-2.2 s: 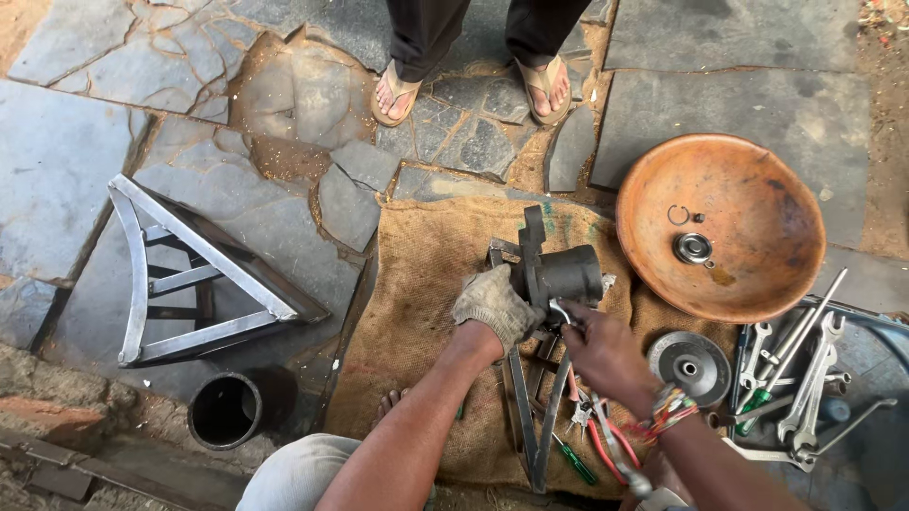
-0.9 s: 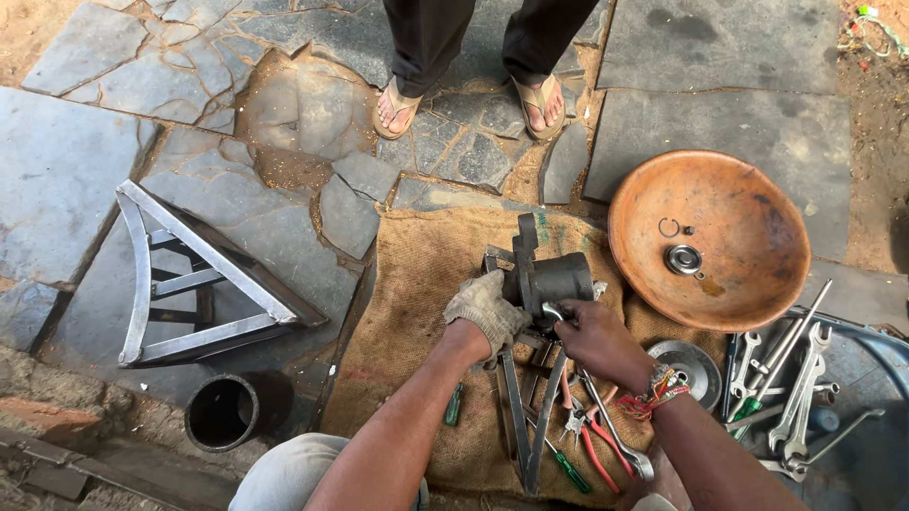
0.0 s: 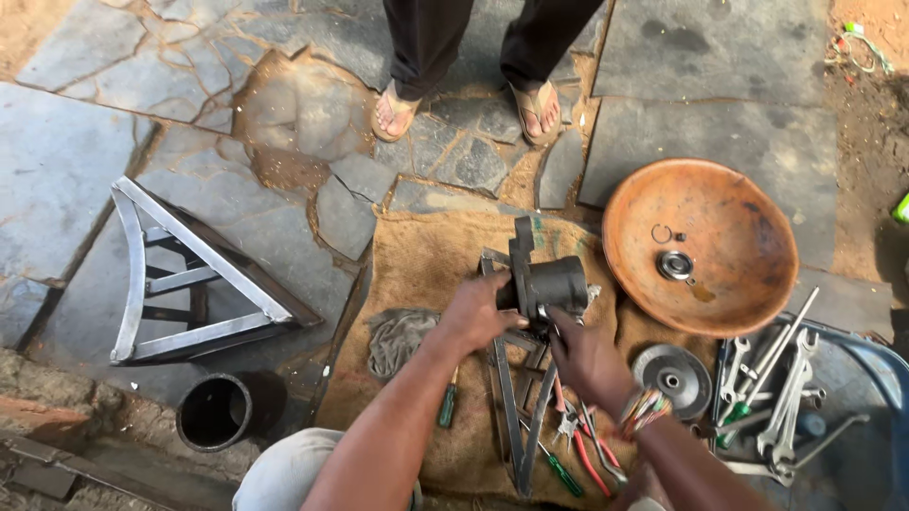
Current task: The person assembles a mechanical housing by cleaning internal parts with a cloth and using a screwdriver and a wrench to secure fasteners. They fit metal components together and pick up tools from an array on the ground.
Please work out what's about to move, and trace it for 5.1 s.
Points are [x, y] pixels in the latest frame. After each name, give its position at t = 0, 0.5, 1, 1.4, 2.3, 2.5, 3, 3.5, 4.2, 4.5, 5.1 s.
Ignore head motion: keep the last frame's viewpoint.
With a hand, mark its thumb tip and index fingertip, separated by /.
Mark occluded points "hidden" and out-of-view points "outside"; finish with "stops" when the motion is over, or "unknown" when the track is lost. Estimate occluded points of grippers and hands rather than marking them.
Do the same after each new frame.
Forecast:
right hand: [553, 334]/[550, 302] [556, 332]/[550, 317] [561, 333]/[558, 313] [555, 338]/[553, 306] [558, 329]/[555, 315] [553, 337]/[550, 306] [559, 336]/[558, 314] [559, 333]/[556, 312] [557, 333]/[549, 322] [556, 342]/[554, 307] [555, 341]/[554, 308]

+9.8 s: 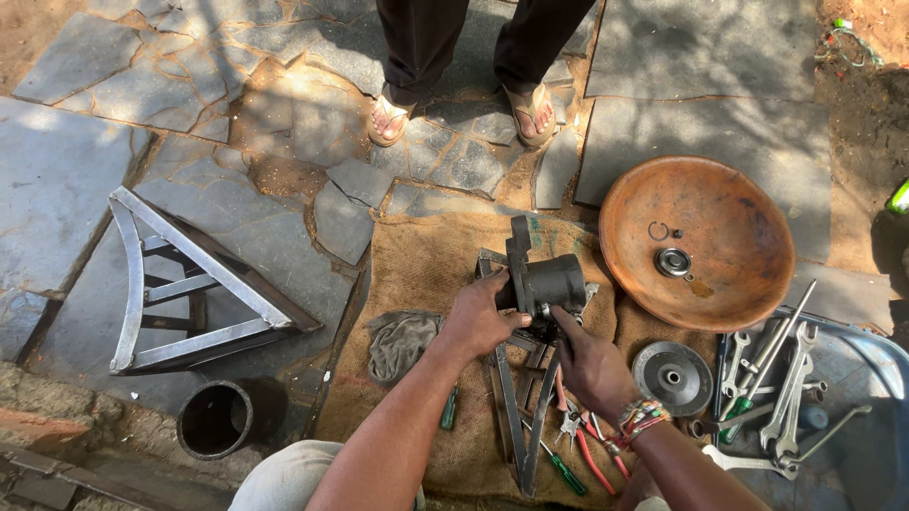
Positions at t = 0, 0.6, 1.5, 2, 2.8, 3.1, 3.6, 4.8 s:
grey cloth rag: [399, 343] [399, 343] [399, 343] [399, 343] [399, 343] [399, 343] [399, 343] [469, 345]
long ring spanner: [585, 405] [590, 400] [583, 403] [592, 398] [586, 399] [580, 407] [615, 438] [597, 438]
left hand: [530, 322]/[505, 271] [529, 324]/[503, 271] [529, 324]/[501, 272] [530, 325]/[502, 271] [529, 323]/[508, 272] [529, 323]/[505, 270] [461, 316]/[456, 284] [445, 339]/[433, 334]
right hand: [560, 337]/[556, 302] [561, 333]/[556, 311] [556, 337]/[550, 302] [564, 334]/[557, 310] [559, 334]/[553, 314] [557, 339]/[555, 301] [625, 384]/[643, 367] [699, 365]/[737, 368]

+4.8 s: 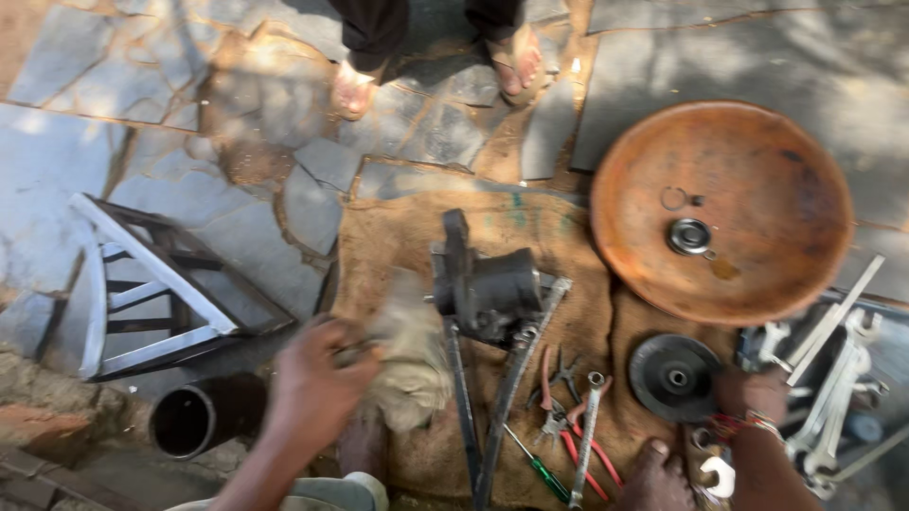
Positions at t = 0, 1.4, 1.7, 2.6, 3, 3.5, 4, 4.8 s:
open-ended wrench: [768, 355] [545, 278] [568, 286] [567, 281] [560, 289] [566, 272] [533, 351] [561, 284]
left hand: [376, 351]/[366, 344] [482, 327]/[481, 320] [485, 324]/[484, 322] [482, 326]/[482, 319] [485, 325]/[483, 319] stops
right hand: [719, 355]/[770, 359] [525, 292]/[533, 291] [538, 299]/[536, 294] [542, 286]/[553, 310] [534, 293]/[537, 293] [541, 279]/[541, 288] [508, 332]/[509, 311] [528, 285]/[530, 292]

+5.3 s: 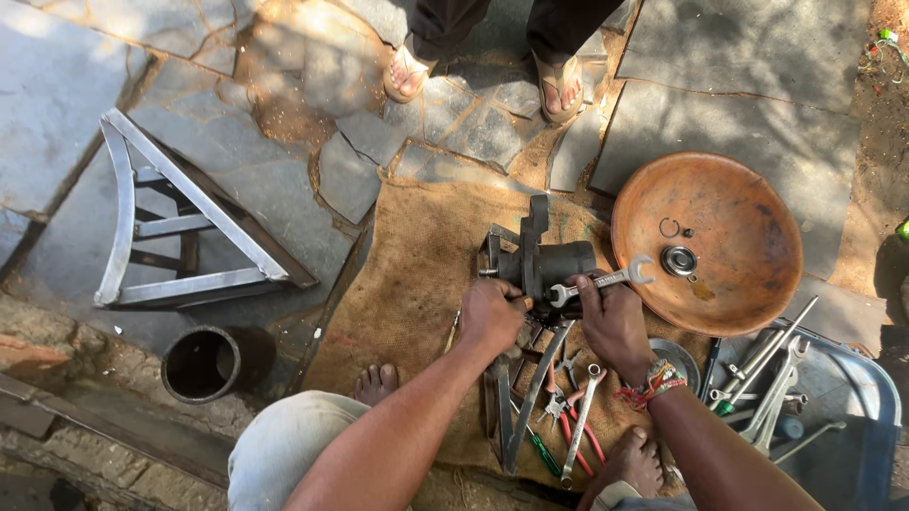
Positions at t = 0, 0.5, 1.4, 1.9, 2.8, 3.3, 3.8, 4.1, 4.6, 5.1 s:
open-ended wrench: [602, 281] [579, 335] [581, 340] [595, 279] [592, 295] [605, 274] [597, 310] [597, 275] [599, 298] [588, 314]
right hand: [581, 275]/[575, 276] [564, 316]/[558, 298] [566, 320]/[561, 299] [572, 274]/[566, 280] [570, 291]/[563, 290] [587, 267]/[575, 282] [577, 303]/[572, 306] [582, 271]/[574, 278] [587, 288]/[579, 304] [571, 306]/[564, 295]

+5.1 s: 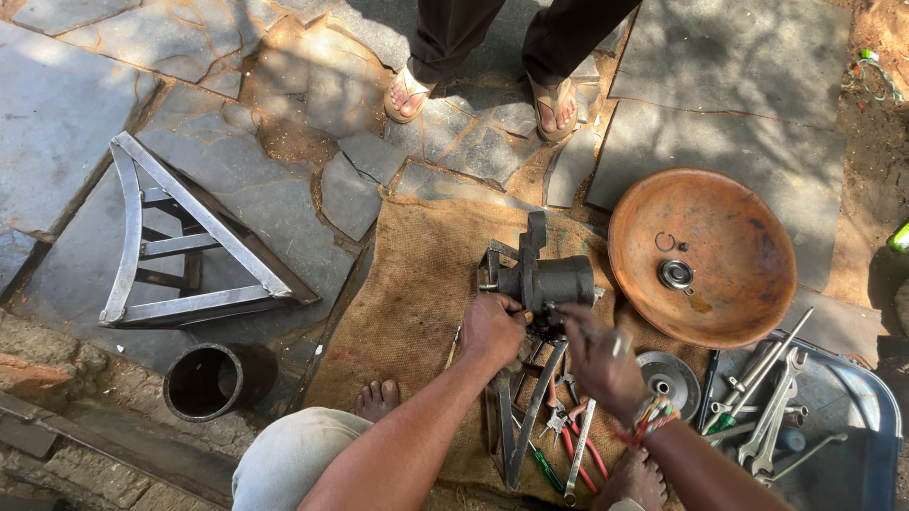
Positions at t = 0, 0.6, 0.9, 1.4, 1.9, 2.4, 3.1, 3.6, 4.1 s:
open-ended wrench: [587, 329] [593, 301] [583, 343] [599, 303] [606, 315] [597, 298] [584, 302] [573, 310] [569, 309]
right hand: [569, 321]/[563, 311] [579, 294]/[568, 302] [571, 335]/[565, 322] [584, 296]/[575, 303] [592, 305]/[582, 310] [583, 292]/[573, 298] [568, 306]/[571, 300] [553, 323]/[555, 301] [548, 319]/[551, 298]

